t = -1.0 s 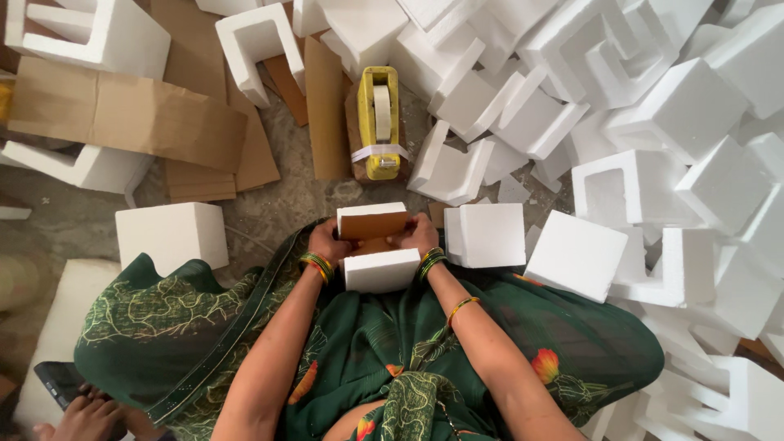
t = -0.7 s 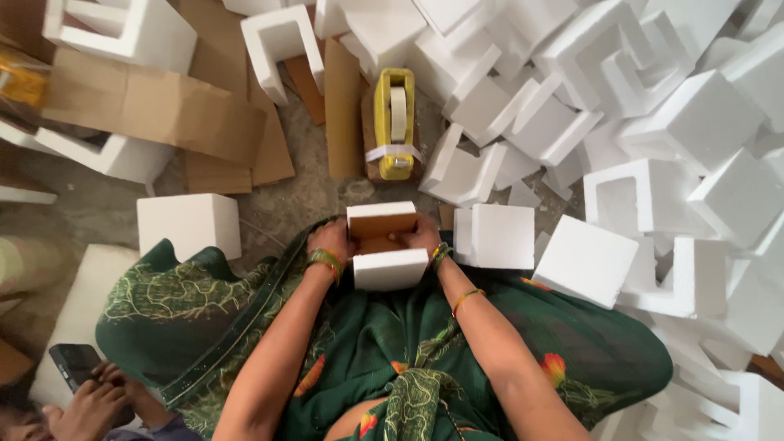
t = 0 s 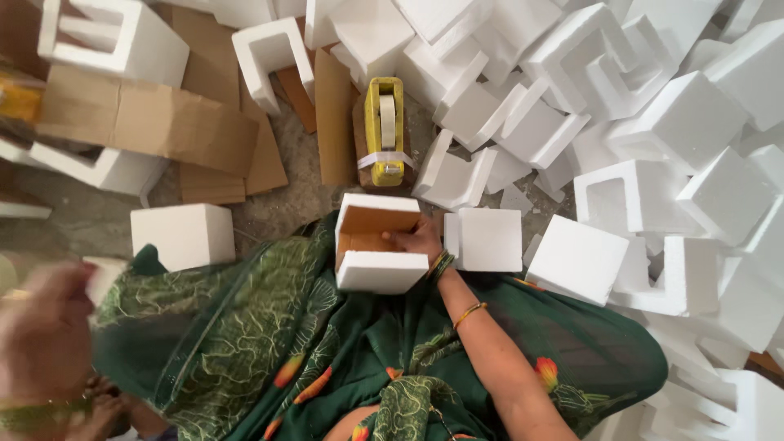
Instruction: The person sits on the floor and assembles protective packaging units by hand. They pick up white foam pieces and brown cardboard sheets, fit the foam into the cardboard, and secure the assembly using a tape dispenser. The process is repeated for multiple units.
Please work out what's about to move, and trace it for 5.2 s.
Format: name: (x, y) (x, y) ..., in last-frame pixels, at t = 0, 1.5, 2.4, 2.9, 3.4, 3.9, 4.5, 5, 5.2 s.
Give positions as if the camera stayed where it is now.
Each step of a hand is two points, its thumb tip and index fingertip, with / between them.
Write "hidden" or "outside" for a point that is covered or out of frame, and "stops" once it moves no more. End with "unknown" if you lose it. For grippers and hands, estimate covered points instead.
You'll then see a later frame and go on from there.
white U-shaped foam piece with brown lining: (380, 244) (442, 210) (460, 176) (441, 187) (386, 252) (382, 244) (385, 241) (382, 242) (379, 245)
long brown cardboard strip: (147, 119) (229, 85) (394, 218) (398, 244) (374, 201) (364, 293) (376, 299) stops
left hand: (115, 301)/(106, 289) (248, 157)/(244, 161) (377, 233)/(387, 211) (375, 242)/(390, 236) (348, 259)/(365, 262) (355, 240)/(339, 191) (371, 232)/(369, 217) (369, 208)/(362, 190) (367, 202)/(366, 200)
right hand: (385, 230)/(390, 213) (442, 204)/(445, 195) (453, 182)/(454, 177) (453, 182)/(466, 177) (394, 241)/(410, 222) (388, 237)/(392, 215) (386, 234)/(394, 200) (388, 224)/(392, 212) (402, 211)/(395, 208)

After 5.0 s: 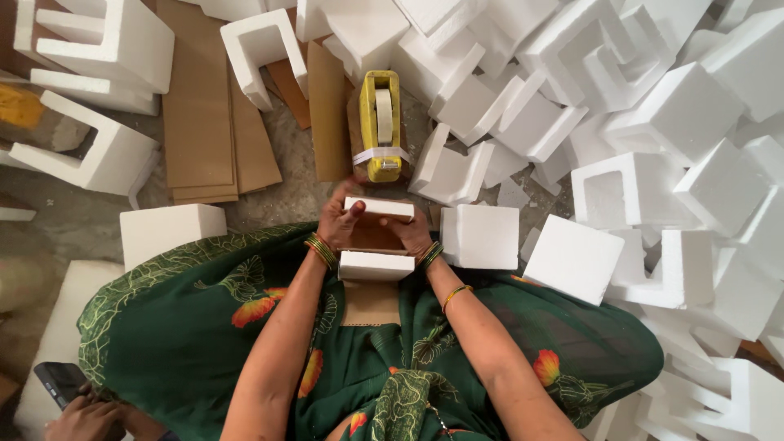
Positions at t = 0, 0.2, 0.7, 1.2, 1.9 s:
left hand: (364, 206)/(357, 188) (362, 200)/(361, 198) (368, 206)/(364, 201) (367, 219)/(376, 195) (353, 217)/(368, 200)
right hand: (383, 222)/(387, 210) (397, 209)/(390, 206) (406, 202)/(393, 188) (394, 204)/(390, 198) (387, 177)/(388, 172)

